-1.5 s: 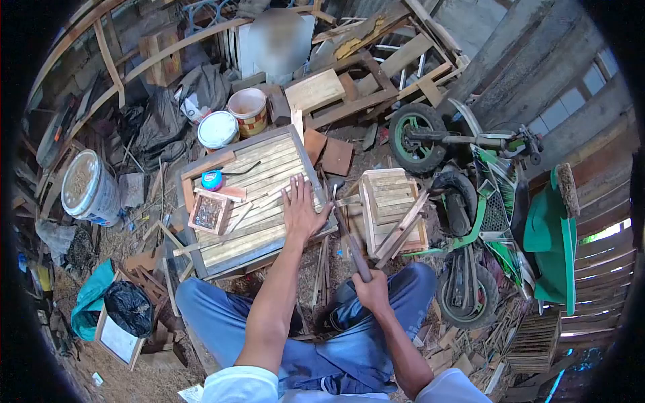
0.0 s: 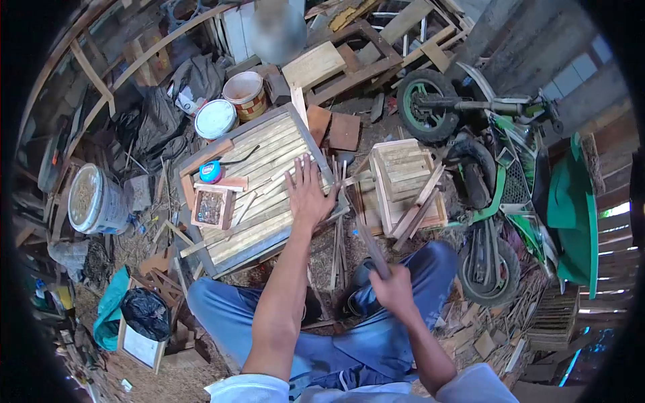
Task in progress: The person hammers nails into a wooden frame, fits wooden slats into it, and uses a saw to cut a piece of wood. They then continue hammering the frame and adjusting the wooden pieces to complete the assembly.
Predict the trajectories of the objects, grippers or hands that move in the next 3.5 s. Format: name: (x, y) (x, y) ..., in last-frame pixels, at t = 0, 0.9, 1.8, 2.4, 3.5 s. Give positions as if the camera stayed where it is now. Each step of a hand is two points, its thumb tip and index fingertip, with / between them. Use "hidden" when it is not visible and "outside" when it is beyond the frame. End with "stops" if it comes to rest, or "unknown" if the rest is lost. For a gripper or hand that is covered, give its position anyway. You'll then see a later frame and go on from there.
hand saw with dark handle: (369, 240) (372, 247) (375, 255) (372, 238) (359, 215)
right hand: (367, 265)/(375, 267) (375, 282)/(379, 289) (384, 300)/(385, 295) (377, 274)/(380, 273) (362, 244)/(368, 250)

